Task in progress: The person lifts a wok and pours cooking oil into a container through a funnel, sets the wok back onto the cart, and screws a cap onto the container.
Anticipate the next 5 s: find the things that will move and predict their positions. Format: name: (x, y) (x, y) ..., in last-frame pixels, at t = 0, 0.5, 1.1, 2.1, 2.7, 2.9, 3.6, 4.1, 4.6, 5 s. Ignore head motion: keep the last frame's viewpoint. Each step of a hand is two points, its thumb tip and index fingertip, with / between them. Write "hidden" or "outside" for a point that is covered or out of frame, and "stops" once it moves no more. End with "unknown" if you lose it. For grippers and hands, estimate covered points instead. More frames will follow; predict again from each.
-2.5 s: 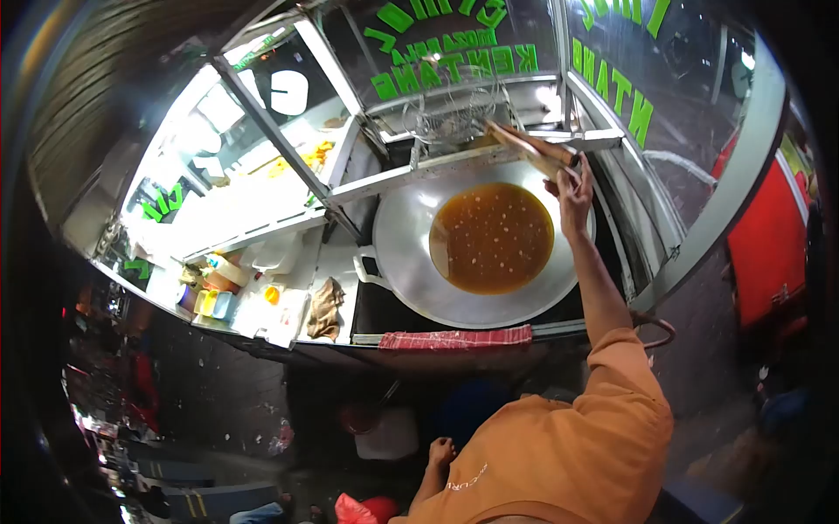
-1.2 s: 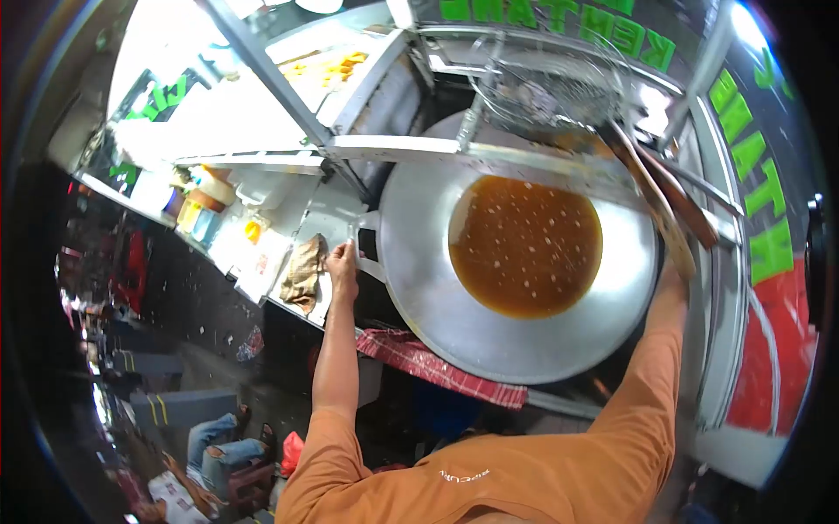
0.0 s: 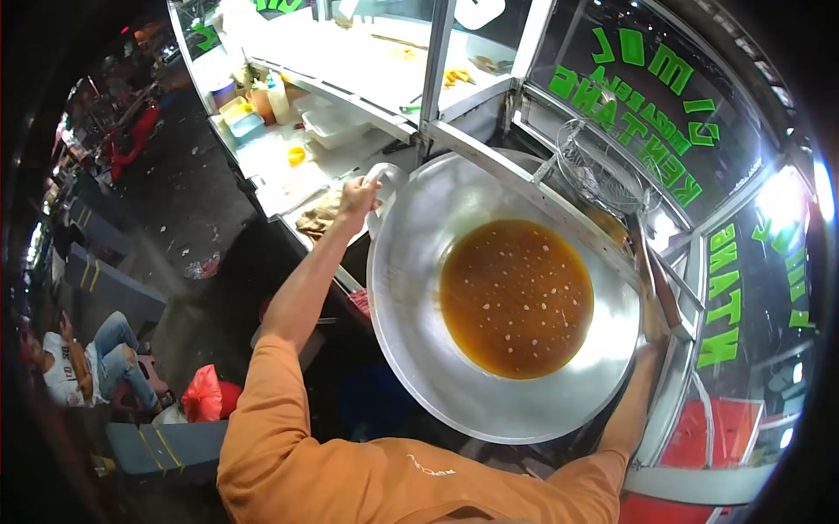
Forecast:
large metal wok: (505, 296) (491, 332) (433, 370) (308, 430) (292, 406) (293, 414) (274, 381) (247, 317) (237, 255) (215, 215)
left hand: (376, 178)/(379, 186) (338, 175)/(344, 184) (258, 208)/(265, 212) (121, 314)/(131, 314) (132, 302)/(141, 300) (128, 308)/(139, 313) (128, 297)/(138, 303) (106, 250)/(116, 254) (121, 185)/(130, 191) (146, 146)/(150, 154)
right hand: (665, 317)/(661, 312) (665, 333)/(658, 338) (650, 336)/(651, 344) (589, 319)/(584, 319) (571, 298)/(570, 303) (587, 297)/(576, 300) (555, 264)/(543, 268) (514, 171)/(502, 176) (508, 151)/(499, 156) (479, 170)/(473, 176)

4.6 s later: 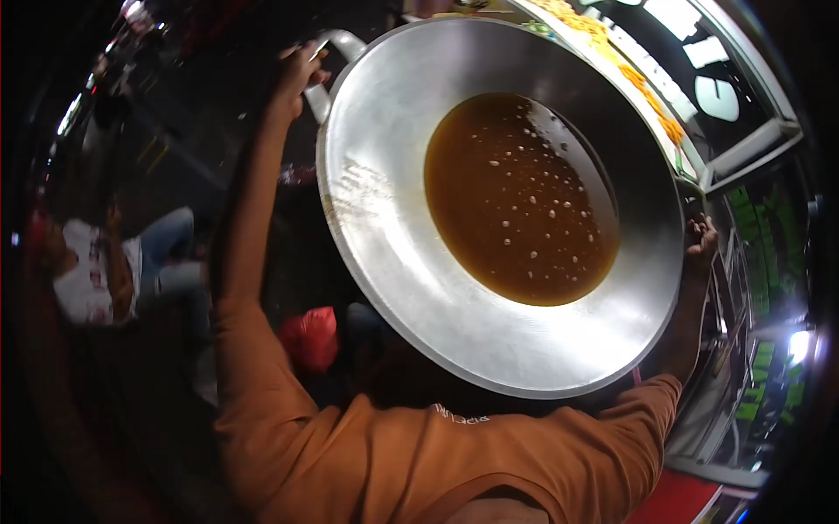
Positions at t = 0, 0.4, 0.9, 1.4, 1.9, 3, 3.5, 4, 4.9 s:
large metal wok: (501, 207) (488, 155) (532, 131) (529, 162) (544, 195) (556, 267) (556, 281) (558, 285) (557, 291)
left hand: (317, 40)/(325, 54) (349, 6)/(352, 17) outside (468, 34)/(464, 44) (507, 86)/(504, 94) (490, 189)/(485, 198) (477, 217)/(473, 225) (475, 225)/(472, 233) (470, 238)/(467, 245)
right hand: (708, 215)/(701, 214) (699, 228)/(691, 227) (718, 252)/(711, 254) (692, 308)/(684, 311) (669, 351)/(661, 353) (664, 371)/(656, 379) (666, 361)/(659, 369) (665, 353)/(660, 360) (668, 350)/(664, 355)

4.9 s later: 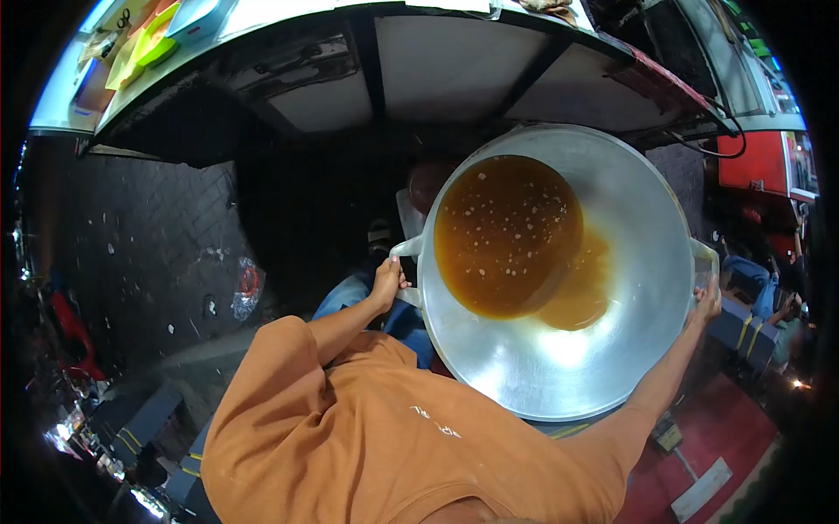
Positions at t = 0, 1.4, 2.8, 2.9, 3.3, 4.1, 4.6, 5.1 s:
large metal wok: (556, 272) (555, 281) (563, 296) (562, 297) (563, 296) (565, 295) (568, 298) (572, 294)
right hand: (715, 277)/(710, 278) (719, 280)/(714, 281) (722, 295)/(716, 298) (723, 296)/(716, 299) (725, 294)/(719, 297) (730, 295)/(723, 298) (733, 295)/(727, 297) (740, 295)/(733, 296)

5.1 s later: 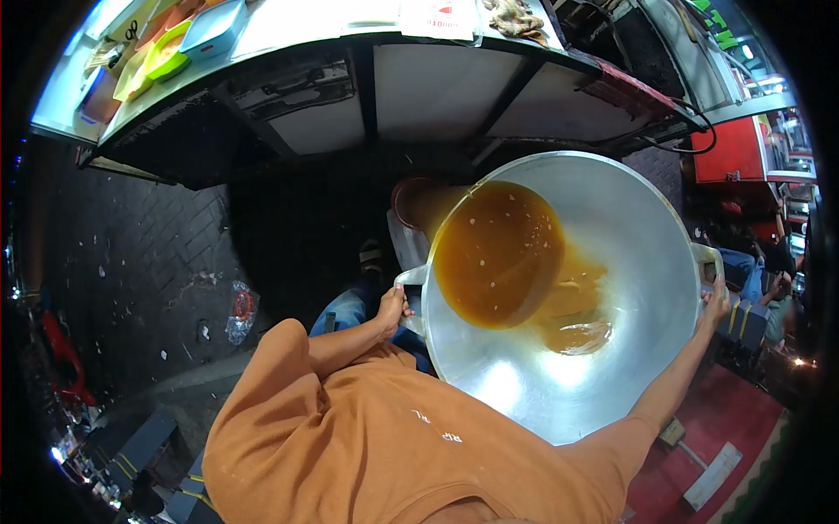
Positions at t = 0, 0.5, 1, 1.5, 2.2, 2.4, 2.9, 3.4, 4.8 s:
right hand: (721, 276)/(715, 279) (724, 274)/(719, 278) (728, 272)/(722, 277) (733, 271)/(727, 277) (736, 270)/(730, 274) (737, 269)/(731, 274) (742, 266)/(737, 274) (744, 264)/(739, 272) (748, 252)/(744, 260)

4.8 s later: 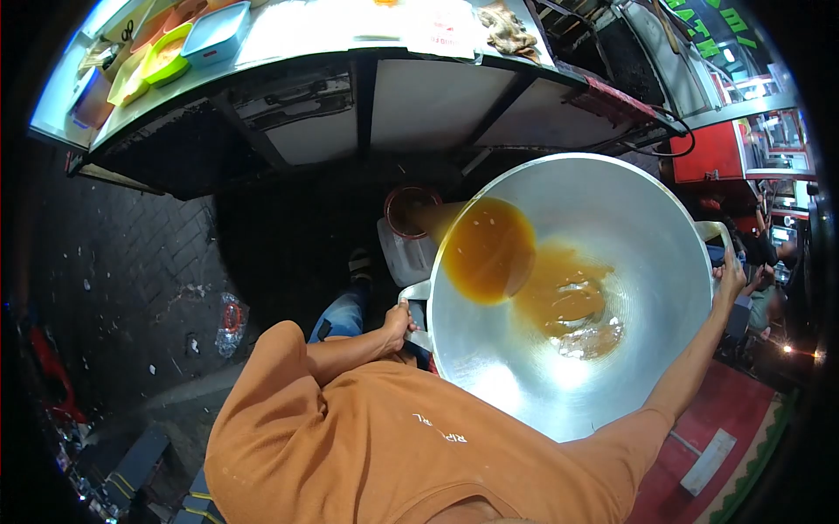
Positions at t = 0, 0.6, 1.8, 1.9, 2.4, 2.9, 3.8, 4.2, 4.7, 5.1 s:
large metal wok: (572, 297) (572, 295) (565, 281) (565, 280) (559, 271) (552, 268) (552, 269) (589, 263) (630, 232) (661, 187)
left hand: (405, 298)/(410, 312) (404, 302)/(410, 315) (399, 302)/(404, 314) (397, 302)/(403, 315) (394, 301)/(400, 314) (391, 302)/(398, 314) (383, 298)/(391, 311) (371, 222)/(379, 240) (340, 72)/(362, 96) (463, 24)/(461, 44)
right hand: (729, 248)/(725, 255) (731, 236)/(727, 241) (731, 181)/(727, 193) (729, 173)/(727, 187) (714, 139)/(712, 151) (703, 124)/(704, 139) (720, 175)/(717, 186) (772, 293)/(757, 295) (790, 329)/(780, 314) (775, 247)/(759, 242)

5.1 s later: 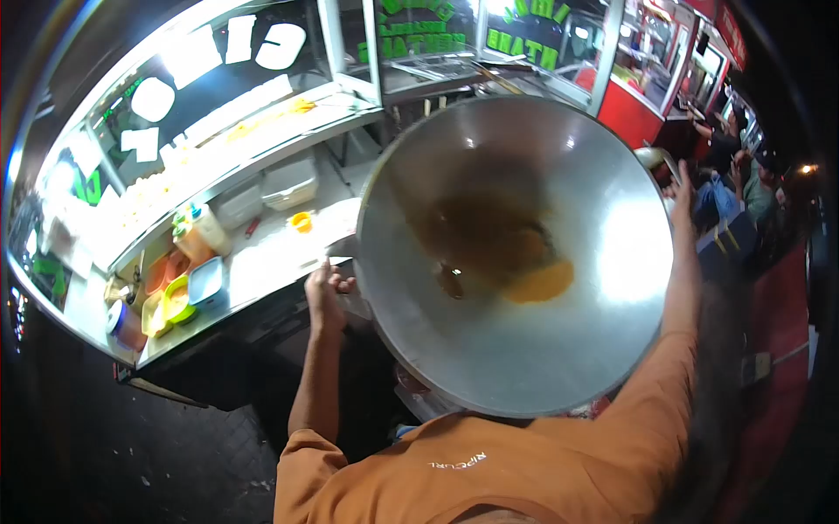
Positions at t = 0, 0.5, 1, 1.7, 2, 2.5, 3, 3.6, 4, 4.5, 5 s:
large metal wok: (514, 255) (544, 200) (518, 217) (494, 198) (487, 203) (501, 182) (517, 181) (512, 184) (500, 187) (514, 174) (556, 141)
left hand: (324, 259)/(333, 268) (369, 206)/(372, 217) (282, 244)/(289, 247) (257, 281)/(269, 281) (251, 296)/(262, 292) (303, 261)/(314, 264) (320, 231)/(340, 248) (294, 220)/(321, 238) (262, 198)/(286, 214) (293, 143)/(314, 166) (515, 44)/(509, 91)
right hand: (683, 162)/(672, 175) (625, 126)/(622, 139) (590, 114)/(584, 119) (525, 99)/(522, 112) (518, 101)/(509, 117) (508, 101)/(503, 114) (518, 104)/(515, 116) (522, 107)/(521, 117) (525, 116)/(524, 124) (533, 119)/(529, 123) (529, 105)/(529, 110)

